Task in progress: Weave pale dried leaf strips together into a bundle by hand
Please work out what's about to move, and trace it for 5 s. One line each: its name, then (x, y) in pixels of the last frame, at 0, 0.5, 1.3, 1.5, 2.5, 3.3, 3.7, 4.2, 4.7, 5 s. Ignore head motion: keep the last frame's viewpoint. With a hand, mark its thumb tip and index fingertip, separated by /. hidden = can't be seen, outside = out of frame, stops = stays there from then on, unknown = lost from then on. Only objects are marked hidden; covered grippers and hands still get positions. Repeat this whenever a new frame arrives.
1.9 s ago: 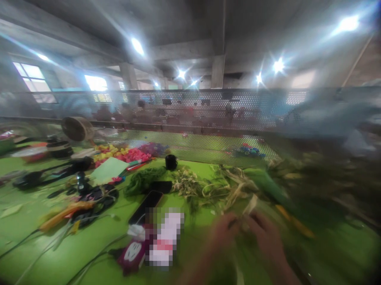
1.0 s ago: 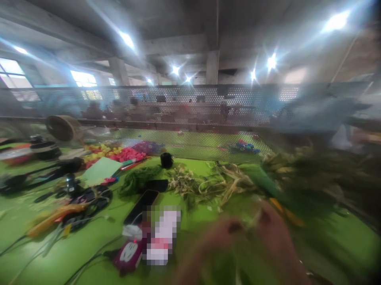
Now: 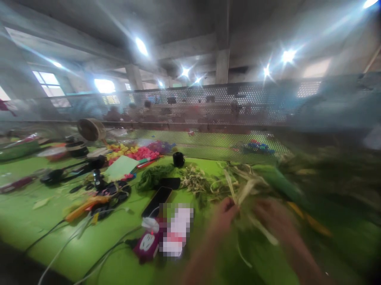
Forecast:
left hand: (242, 206)/(240, 210) (239, 203)/(240, 206) (235, 200)/(235, 200) (234, 199)/(237, 201) (248, 216)/(242, 207) (250, 211)/(248, 207) (243, 217)/(241, 212) (247, 213)/(246, 215) (245, 210)/(242, 212) (245, 211)/(245, 213)

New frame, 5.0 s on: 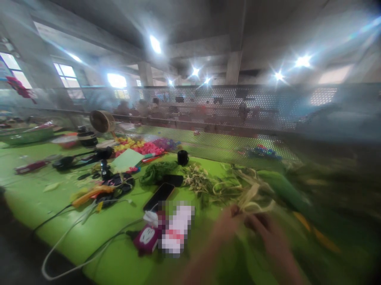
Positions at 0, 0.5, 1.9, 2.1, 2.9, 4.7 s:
left hand: (248, 216)/(248, 218) (244, 228)/(247, 227) (246, 231)/(249, 232) unknown
right hand: (250, 216)/(248, 216) (248, 224)/(244, 222) (250, 223)/(248, 222) (247, 226)/(244, 226) (250, 226)/(243, 226) (241, 221)/(240, 228)

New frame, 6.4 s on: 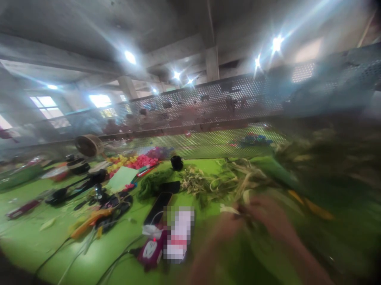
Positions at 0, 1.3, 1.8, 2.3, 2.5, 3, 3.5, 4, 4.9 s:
bundle of pale dried leaf strips: (242, 207) (236, 200) (242, 202) (244, 202) (243, 203) (243, 203) (243, 204) (244, 202) (239, 202)
left hand: (252, 218)/(248, 216) (236, 197)/(235, 203) (241, 202)/(239, 208) (239, 198)/(237, 198) (239, 199)/(238, 202) (239, 203)/(242, 215) (241, 203)/(239, 215) (245, 210)/(245, 220) (240, 201)/(237, 203)
right hand: (249, 206)/(248, 209) (248, 207)/(246, 205) (248, 202)/(244, 203) (256, 202)/(252, 208) (247, 205)/(246, 206) (247, 204)/(244, 208) (242, 208)/(243, 212) (248, 203)/(245, 206) (245, 207)/(245, 210)

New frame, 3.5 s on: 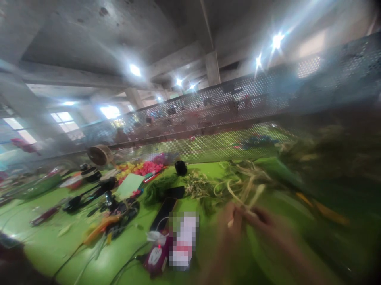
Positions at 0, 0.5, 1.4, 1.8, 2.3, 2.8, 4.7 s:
left hand: (242, 208)/(242, 220) (247, 215)/(248, 225) (241, 205)/(239, 207) (231, 201)/(231, 204) (244, 209)/(243, 210) (241, 207)/(241, 208) (252, 219)/(250, 220)
right hand: (244, 213)/(246, 217) (250, 207)/(248, 210) (247, 212)/(247, 215) (246, 214)/(248, 222) (251, 207)/(257, 218) (245, 213)/(247, 220) (254, 208)/(259, 218)

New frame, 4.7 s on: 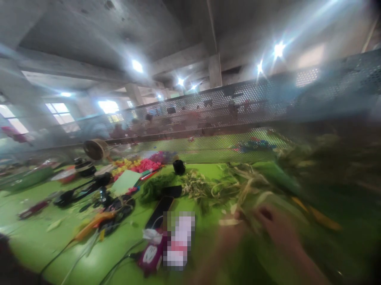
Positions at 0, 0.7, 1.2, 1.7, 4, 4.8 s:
bundle of pale dried leaf strips: (242, 211) (243, 213) (239, 208) (240, 204) (242, 209) (241, 207)
left hand: (250, 220)/(247, 221) (255, 228)/(256, 231) unknown
right hand: (252, 209)/(256, 219) (247, 215)/(248, 220) (246, 212)/(246, 220) (243, 218)/(239, 212) (243, 213)/(243, 219) (248, 210)/(249, 215)

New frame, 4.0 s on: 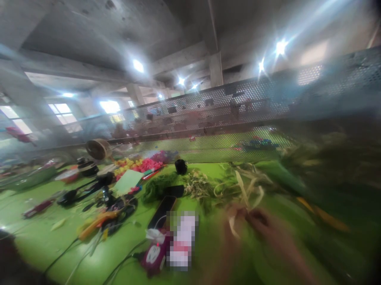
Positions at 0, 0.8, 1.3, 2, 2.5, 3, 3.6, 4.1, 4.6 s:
bundle of pale dried leaf strips: (246, 210) (245, 208) (246, 212) (247, 213) (250, 214) (241, 208) (236, 206) (230, 203) (231, 204)
right hand: (248, 214)/(247, 220) (252, 211)/(254, 215) (251, 212)/(252, 218) (251, 213)/(251, 215) (257, 207)/(255, 207) (257, 211)/(258, 204) (243, 221)/(240, 221) (243, 220)/(240, 220) (238, 230)/(229, 223)

